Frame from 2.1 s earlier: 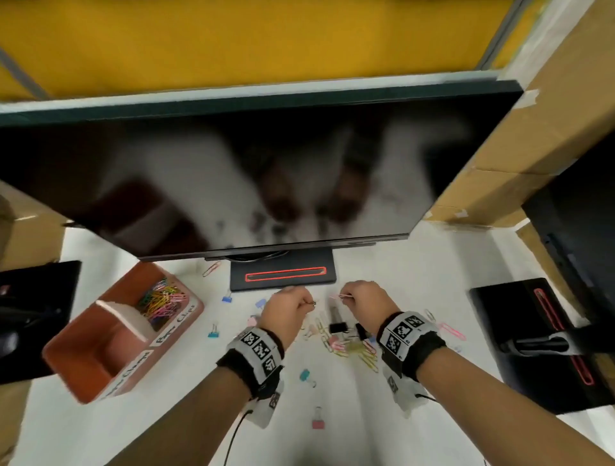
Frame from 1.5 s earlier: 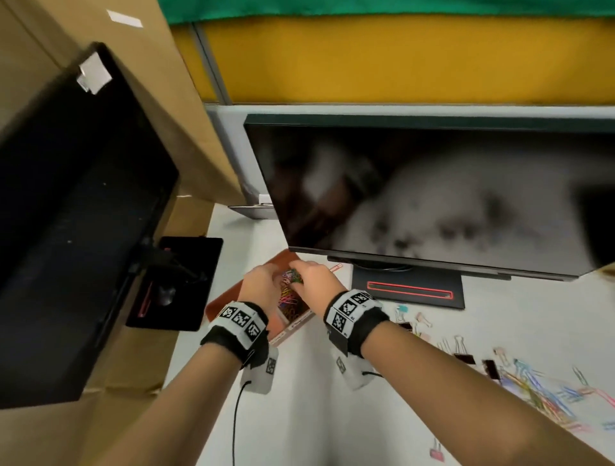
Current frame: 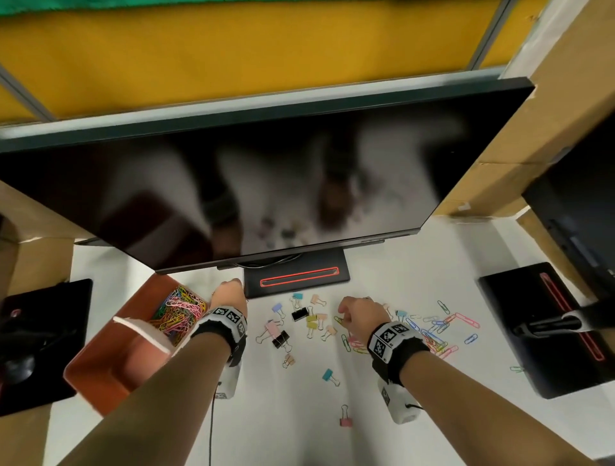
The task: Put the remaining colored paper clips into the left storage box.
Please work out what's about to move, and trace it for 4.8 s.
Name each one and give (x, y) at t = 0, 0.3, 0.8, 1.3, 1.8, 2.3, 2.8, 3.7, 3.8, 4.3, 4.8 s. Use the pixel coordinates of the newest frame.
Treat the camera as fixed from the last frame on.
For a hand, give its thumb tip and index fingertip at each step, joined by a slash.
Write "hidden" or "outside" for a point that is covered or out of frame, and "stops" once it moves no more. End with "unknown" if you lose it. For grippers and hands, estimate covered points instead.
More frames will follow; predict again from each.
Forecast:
yellow paper clip: hidden hidden hidden hidden hidden hidden (375, 363) (375, 363) (373, 361) (401, 349) (396, 343)
left hand: (236, 305)/(235, 292) (236, 298)/(234, 297) (244, 311)/(236, 305) (244, 305)/(237, 307) (262, 310)/(263, 306) (342, 350)/(352, 341) (342, 341)/(342, 341) (359, 346)/(359, 342) (357, 345)/(357, 343) (353, 341)/(350, 340) (359, 335)/(356, 334)
right hand: (346, 317)/(341, 310) (342, 318)/(338, 317) (348, 329)/(340, 329) (349, 337)/(344, 337) (359, 323)/(353, 320) (421, 362)/(412, 351) (410, 330)/(398, 327) (383, 357)/(380, 356) (384, 360)/(383, 359) (408, 343)/(398, 339) (402, 335)/(401, 336)

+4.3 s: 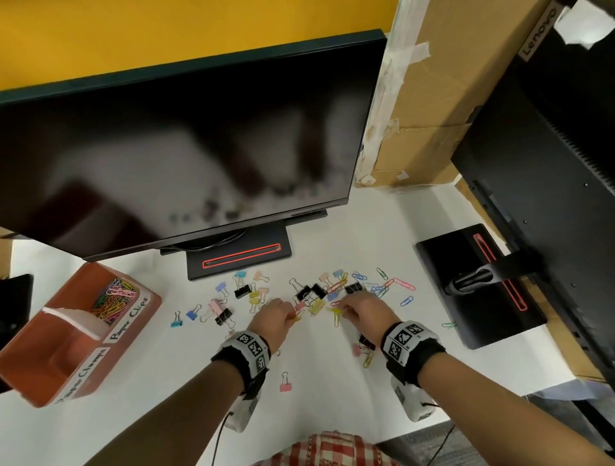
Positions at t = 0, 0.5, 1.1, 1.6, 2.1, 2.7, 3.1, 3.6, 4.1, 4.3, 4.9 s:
yellow paper clip: (336, 316) (335, 311) (332, 325) (326, 325) (122, 299) hidden hidden hidden hidden hidden hidden
wide black binder clip: (366, 342) (366, 342) (366, 342) (366, 342) (366, 342) (366, 342) (366, 342) (353, 333) (336, 308) stops
left hand: (294, 313)/(293, 313) (299, 307)/(299, 306) (286, 312)/(293, 306) (286, 310)/(286, 309) (100, 298)/(93, 293) (171, 283)/(175, 275) (307, 307)/(307, 291) (315, 308)/(318, 298) (291, 301)/(295, 287) (314, 314)/(315, 300) (316, 308)/(315, 309)
right hand: (344, 310)/(337, 307) (342, 303)/(342, 305) (342, 319)/(337, 317) (335, 317)/(333, 319) (144, 298)/(132, 298) (208, 289)/(202, 287) (358, 336)/(361, 319) (355, 336)/(358, 328) (386, 309)/(390, 295) (408, 330)/(411, 304) (415, 356)/(410, 323)

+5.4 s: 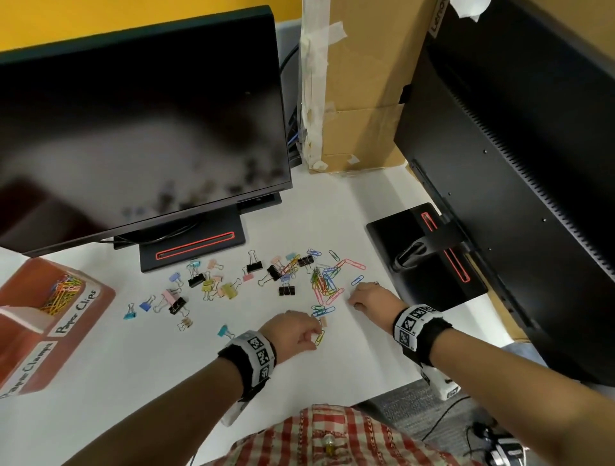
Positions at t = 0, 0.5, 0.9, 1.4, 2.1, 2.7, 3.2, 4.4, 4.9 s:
bunch of colored paper clips: (324, 285) (324, 285) (324, 285) (324, 285) (324, 285) (323, 291) (313, 286) (31, 287) hidden
left hand: (314, 341)/(318, 329) (300, 317)/(297, 313) (322, 333)/(318, 323) (299, 317)/(302, 311) (306, 312)/(301, 312) (308, 290)/(310, 293) (306, 287)/(306, 281) (5, 286)/(18, 294) (142, 265)/(147, 268)
right hand: (360, 306)/(353, 306) (357, 288)/(357, 287) (358, 281)/(352, 274) (358, 289)/(352, 283) (336, 293)/(336, 290) (340, 289)/(335, 285) (320, 290)/(318, 284) (35, 286)/(46, 279) (198, 266)/(195, 261)

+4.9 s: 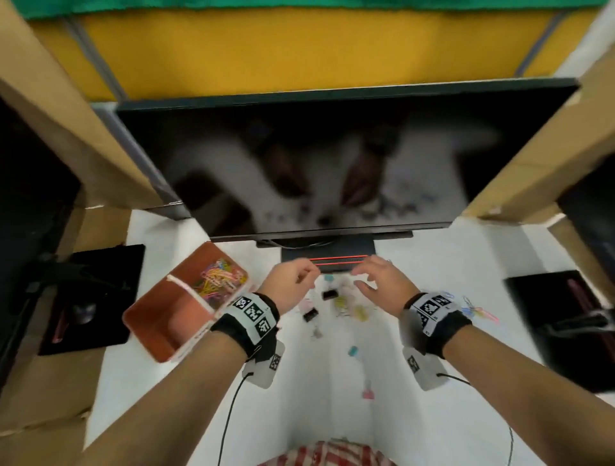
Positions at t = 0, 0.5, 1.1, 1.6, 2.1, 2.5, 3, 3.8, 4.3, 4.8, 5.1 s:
large blue paper clip: hidden (456, 327) (456, 327) (450, 310) (339, 266) (196, 260) hidden hidden hidden hidden hidden
small yellow paper clip: hidden hidden (421, 300) (410, 291) (282, 264) hidden hidden hidden hidden hidden hidden
left hand: (313, 272)/(316, 276) (425, 308)/(419, 298) (425, 302)/(419, 292) (407, 288)/(404, 289) (287, 275)/(283, 271) (199, 275)/(197, 269) (298, 285)/(300, 281) (417, 295)/(407, 280) (408, 290)/(406, 290) (444, 331)/(434, 312) (431, 321)/(428, 319)
right hand: (352, 283)/(348, 277) (472, 324)/(471, 294) (458, 321)/(452, 299) (452, 309)/(446, 307) (350, 272)/(350, 271) (212, 268)/(214, 262) (343, 284)/(340, 285) (466, 338)/(455, 319) (460, 327)/(454, 326) (450, 299)/(441, 283) (444, 296)/(444, 295)

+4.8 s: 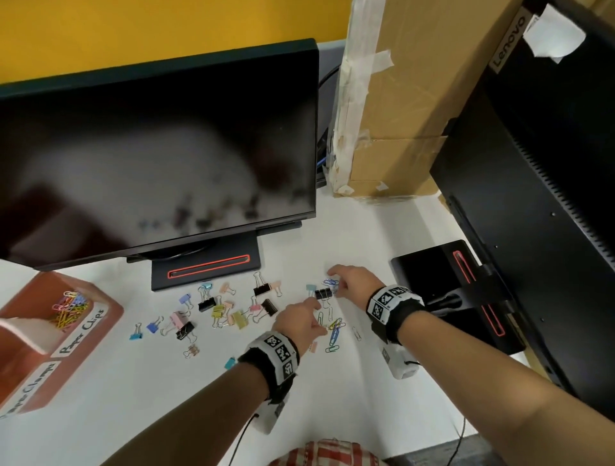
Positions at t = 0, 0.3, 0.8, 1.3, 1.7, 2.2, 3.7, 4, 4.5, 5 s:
blue paper clip: (331, 282) (330, 289) (339, 301) (340, 305) (207, 266) hidden hidden hidden hidden hidden
blue paper clip: (334, 335) (334, 335) (334, 335) (334, 335) hidden hidden (333, 331) (312, 329) (311, 324) (308, 338)
left hand: (325, 327)/(320, 307) (317, 317)/(316, 315) (313, 316)/(313, 315) (306, 312)/(305, 311) (120, 284)/(114, 284) (13, 303)/(23, 298) (329, 336)/(325, 336) (307, 334)/(303, 336) (310, 327)/(305, 322) (303, 340)/(300, 329)
right hand: (337, 291)/(330, 274) (331, 289)/(333, 287) (344, 302)/(344, 301) (351, 305)/(344, 304) (215, 268)/(212, 269) (43, 306)/(44, 299) (360, 330)/(357, 333) (347, 316)/(339, 297) (346, 306)/(343, 308) (337, 327)/(328, 312)

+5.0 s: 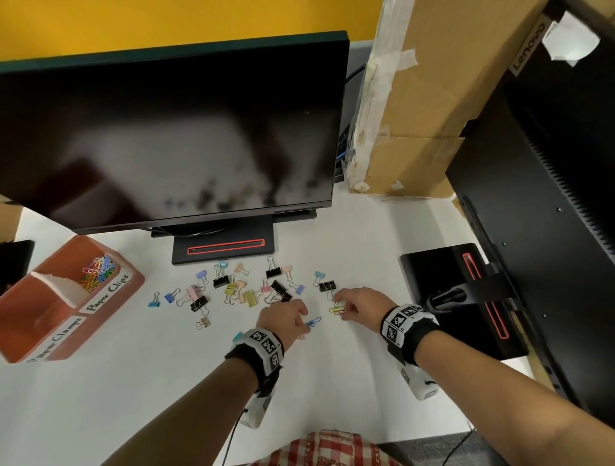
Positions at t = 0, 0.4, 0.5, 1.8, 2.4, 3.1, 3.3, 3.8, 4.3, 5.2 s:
blue paper clip: (313, 322) (317, 320) (318, 320) (236, 297) hidden hidden hidden hidden hidden hidden
yellow and red paper clips: (337, 309) (339, 308) (338, 309) hidden (78, 258) hidden hidden hidden hidden hidden
blue binder clip: (170, 297) (170, 297) (170, 297) (170, 297) hidden hidden hidden (177, 304) (107, 304) hidden
teal binder clip: (154, 303) (154, 303) (154, 303) (154, 303) hidden hidden hidden hidden (92, 317) hidden
black binder clip: (199, 304) (199, 304) (199, 304) (199, 304) (199, 304) (199, 304) (199, 304) (202, 304) (142, 294) (18, 316)
pink binder clip: (193, 294) (193, 294) (193, 294) (193, 294) (193, 294) (193, 294) (185, 294) (160, 293) (131, 293) outside
left hand: (308, 323)/(307, 313) (312, 317)/(310, 315) (311, 317)/(308, 315) (238, 299)/(237, 301) (62, 269)/(65, 260) (169, 316)/(173, 288) (167, 310)/(177, 290) (170, 307)/(176, 297) (103, 311)/(104, 299) (139, 286)/(145, 271)
right hand: (342, 314)/(335, 299) (339, 306)/(340, 305) (340, 306)/(340, 305) (288, 294)/(282, 295) (79, 262)/(75, 256) (199, 333)/(194, 292) (197, 328)/(182, 288) (201, 303)/(198, 298) (141, 299)/(130, 294) (174, 289)/(176, 276)

